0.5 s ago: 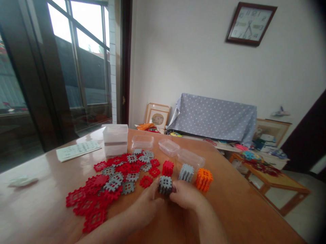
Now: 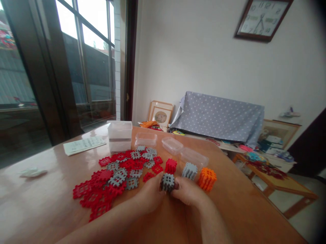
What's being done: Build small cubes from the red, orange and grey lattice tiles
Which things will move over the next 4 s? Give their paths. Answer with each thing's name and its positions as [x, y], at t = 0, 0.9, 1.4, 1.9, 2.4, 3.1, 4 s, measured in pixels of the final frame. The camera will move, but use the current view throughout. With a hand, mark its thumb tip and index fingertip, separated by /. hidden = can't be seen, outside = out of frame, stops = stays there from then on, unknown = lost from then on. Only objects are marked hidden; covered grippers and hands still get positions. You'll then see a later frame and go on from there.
left hand: [165, 194]/[170, 182] [164, 186]/[168, 177] unknown
right hand: [175, 196]/[173, 193] [180, 185]/[179, 189] unknown

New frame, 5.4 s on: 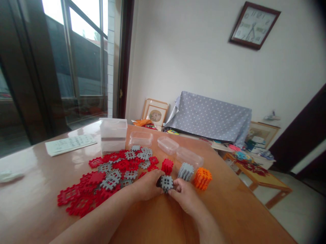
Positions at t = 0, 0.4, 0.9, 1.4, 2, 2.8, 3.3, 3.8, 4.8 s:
grey lattice tile: [131, 175] [131, 175] [131, 175] hidden hidden hidden [148, 168] [156, 171] [168, 176]
left hand: [163, 191]/[165, 185] [164, 192]/[165, 183] [164, 192]/[165, 182] [150, 164]/[152, 160] [129, 173]/[132, 171] [131, 171]/[130, 173] [143, 160]/[140, 168] [150, 165]/[148, 172] [149, 164]/[149, 173]
right hand: [170, 192]/[170, 189] [170, 189]/[171, 188] [170, 187]/[172, 188] [169, 183]/[173, 194] [133, 204]/[131, 206] [134, 208]/[130, 211] [153, 181]/[151, 179] [158, 183]/[162, 161] [171, 182]/[171, 170]

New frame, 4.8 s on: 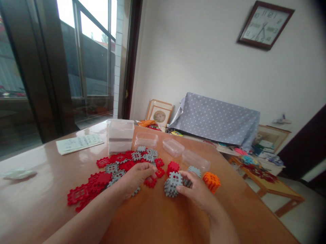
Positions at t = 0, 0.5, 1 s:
right hand: [179, 186]/[178, 173] [177, 192]/[177, 177] [198, 168]/[198, 175]

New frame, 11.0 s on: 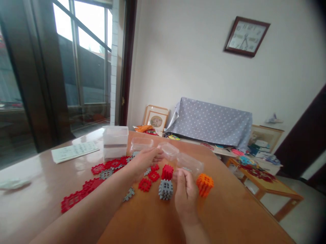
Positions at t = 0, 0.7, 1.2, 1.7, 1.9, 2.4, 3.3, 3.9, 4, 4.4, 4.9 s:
grey lattice tile: [129, 195] [129, 195] [132, 189] [141, 173] [147, 173] [153, 178] [167, 181] [167, 186] stops
left hand: [161, 146]/[164, 154] [132, 188]/[134, 185] [134, 189]/[134, 187] [142, 167]/[140, 173] [146, 165]/[144, 171] [150, 171]/[147, 172] [151, 172]/[151, 174] [160, 182]/[165, 182] [160, 182]/[166, 182] [157, 179]/[162, 178] [145, 184]/[146, 182]
right hand: [181, 174]/[175, 173] [140, 204]/[139, 213] [139, 208]/[137, 212] [144, 198]/[141, 198] [152, 189]/[152, 183] [157, 188]/[160, 170] [170, 187]/[171, 176] [170, 192]/[169, 178] [170, 192]/[170, 179] [170, 187]/[172, 178] [157, 185]/[158, 194]

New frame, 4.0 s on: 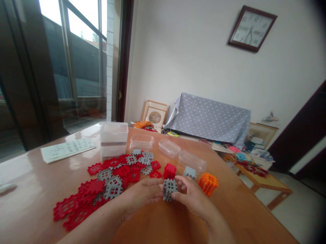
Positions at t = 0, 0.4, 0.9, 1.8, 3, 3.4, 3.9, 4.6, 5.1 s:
left hand: [166, 186]/[172, 185] [163, 182]/[166, 180] [148, 186]/[149, 184] [144, 183]/[152, 174] [145, 197]/[151, 191] [122, 171]/[126, 173] [113, 165]/[109, 164] [131, 172]/[126, 168] [139, 178]/[139, 173]
right hand: [174, 195]/[174, 179] [175, 189]/[176, 178] [162, 189]/[164, 198] [153, 201]/[154, 207] [190, 171]/[186, 175] [183, 175]/[180, 178] [164, 187]/[163, 189] [158, 190]/[156, 197] [181, 175]/[178, 179]

